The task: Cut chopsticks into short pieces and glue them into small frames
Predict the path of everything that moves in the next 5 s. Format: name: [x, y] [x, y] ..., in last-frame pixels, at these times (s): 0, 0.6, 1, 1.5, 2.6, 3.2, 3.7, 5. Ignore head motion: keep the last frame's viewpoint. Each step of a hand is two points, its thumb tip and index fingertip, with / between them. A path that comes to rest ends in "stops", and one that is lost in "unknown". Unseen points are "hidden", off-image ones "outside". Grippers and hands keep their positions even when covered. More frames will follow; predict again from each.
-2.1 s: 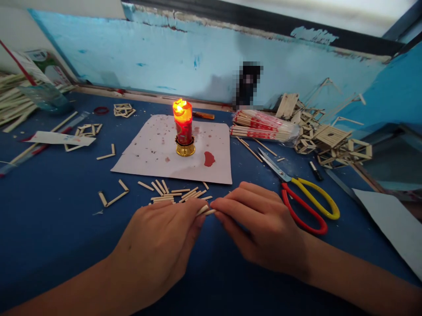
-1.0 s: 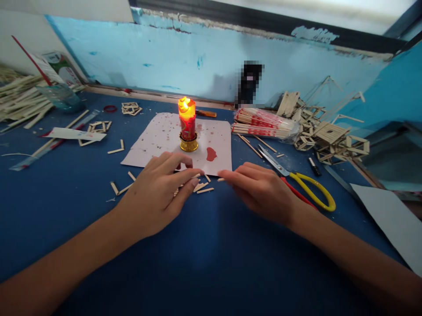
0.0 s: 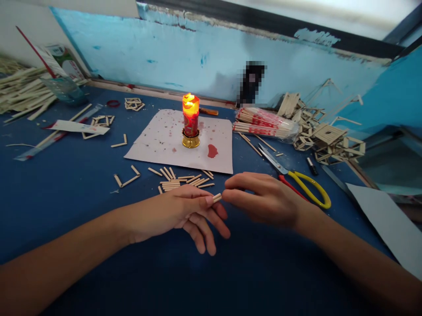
red and yellow scissors: [288, 176] [283, 175] [329, 171] [354, 274] [298, 276] [303, 175] [289, 172] [289, 172]
wooden chopstick: [218, 198] [233, 178] [234, 172] [365, 135] [395, 232] [248, 137] [247, 180] [215, 184]
short wooden stick piece: [216, 197] [215, 187] [214, 184] hidden hidden hidden hidden hidden
left hand: [221, 195]/[223, 219] [224, 191]/[219, 207] [221, 191]/[219, 208] [230, 196]/[258, 191] unknown
right hand: [235, 193]/[223, 202] [288, 186]/[295, 179] [316, 178]/[322, 181] unknown

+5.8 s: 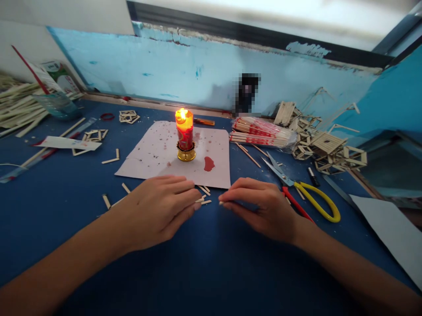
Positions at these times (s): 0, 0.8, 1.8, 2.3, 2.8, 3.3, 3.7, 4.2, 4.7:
red and yellow scissors: [293, 187] [293, 187] [293, 187] [293, 187] [293, 187] [292, 187] [297, 187] [398, 284] outside
wooden chopstick: [199, 201] [213, 234] [220, 225] [219, 227] [227, 221] [228, 212] [232, 216] [276, 233] [323, 285]
short wooden stick piece: hidden [209, 233] hidden hidden [220, 224] [218, 218] [221, 223] hidden hidden
left hand: [198, 203]/[195, 208] [222, 217]/[220, 245] [228, 226]/[229, 247] [229, 230]/[231, 250] [229, 226]/[229, 243] [230, 221]/[228, 237] [234, 227]/[228, 242] [258, 270]/[252, 243] unknown
right hand: [227, 204]/[220, 204] [227, 232]/[220, 238] [222, 228]/[224, 227] [224, 231]/[224, 231] [223, 230]/[221, 213] [296, 204]/[311, 205] [306, 202]/[307, 194] outside/[334, 275] unknown

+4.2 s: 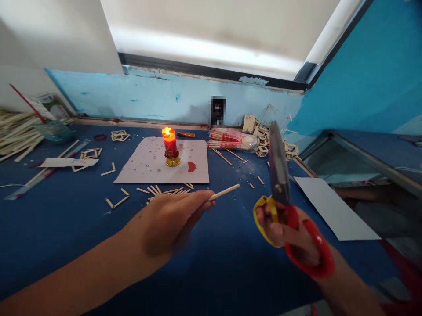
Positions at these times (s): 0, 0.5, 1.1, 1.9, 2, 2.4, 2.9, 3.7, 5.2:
red and yellow scissors: [283, 207] [252, 245] [244, 260] [252, 228] [257, 209] [254, 180] [255, 186] stops
wooden chopstick: [224, 192] [232, 200] [252, 217] [210, 189] [207, 187] [197, 181] [195, 191] [192, 208] [194, 201]
right hand: [270, 231]/[263, 215] outside/[236, 263] [226, 287]/[224, 249] [241, 268]/[234, 228] [244, 223]/[245, 214] [252, 187]/[262, 186] [202, 195]/[202, 202] [201, 204]/[199, 212] [202, 201]/[204, 212]

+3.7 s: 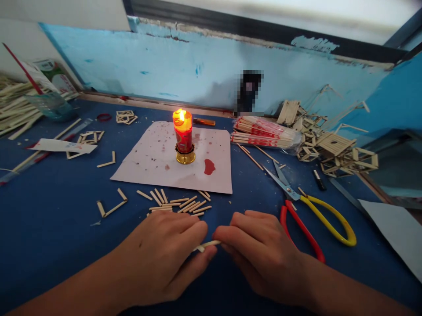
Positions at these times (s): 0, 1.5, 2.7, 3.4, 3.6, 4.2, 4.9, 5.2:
wooden chopstick: [210, 244] [212, 227] hidden hidden hidden hidden hidden hidden
short wooden stick piece: [200, 248] hidden [191, 238] stops
left hand: [208, 244]/[194, 262] [208, 232]/[203, 247] [200, 250]/[202, 235] [187, 189]/[185, 191] [186, 190]/[194, 187] [181, 194]/[197, 190] [128, 159]/[130, 160] [142, 168]/[138, 161]
right hand: [225, 242]/[220, 249] [224, 228]/[226, 245] [220, 226]/[214, 212] [212, 220]/[210, 198] [209, 216]/[208, 198] [209, 198]/[207, 199] [229, 158]/[230, 156] [226, 156]/[226, 157]

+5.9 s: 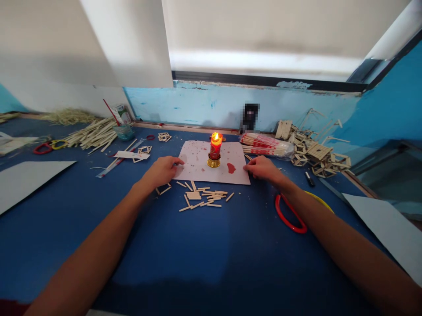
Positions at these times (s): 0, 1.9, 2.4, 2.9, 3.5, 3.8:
bunch of small stick frames: [143, 153] [143, 153] [141, 152] [141, 149] [157, 129] [157, 137]
left hand: [183, 168]/[182, 164] [136, 151]/[132, 151] [141, 154]/[140, 150] [150, 146]/[148, 144] [160, 130]/[157, 124] [157, 142]/[156, 138]
right hand: [242, 166]/[248, 170] [257, 177]/[251, 177] stops

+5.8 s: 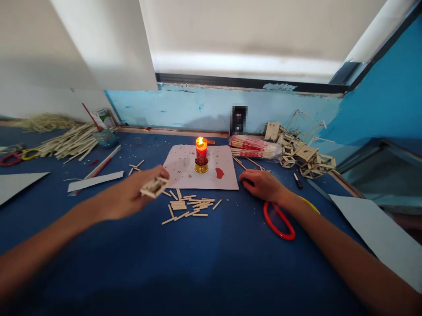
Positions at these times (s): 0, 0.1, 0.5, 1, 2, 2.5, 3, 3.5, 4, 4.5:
bunch of small stick frames: [154, 186] [170, 207] [222, 220] [214, 212] [214, 218] [217, 218] [218, 220] [219, 219] [217, 221] [214, 221]
small stack of stick frames: [154, 186] [171, 207] [222, 220] [215, 212] [214, 218] [217, 218] [218, 220] [219, 219] [217, 221] [214, 221]
left hand: [162, 194]/[167, 185] [182, 219]/[188, 210] [234, 240]/[233, 225] [227, 220]/[231, 208] [224, 214]/[231, 206] [219, 192]/[235, 215] [223, 197]/[233, 208] [229, 207]/[237, 217] [233, 219]/[231, 225] [225, 199]/[229, 216]
right hand: [244, 181]/[240, 183] [242, 180]/[238, 181] [228, 200]/[225, 203] [238, 192]/[234, 196] [235, 228]/[232, 223] [225, 208]/[223, 203] [222, 209]/[222, 209] [232, 201]/[228, 201] [231, 207]/[223, 206] [228, 202]/[221, 199]

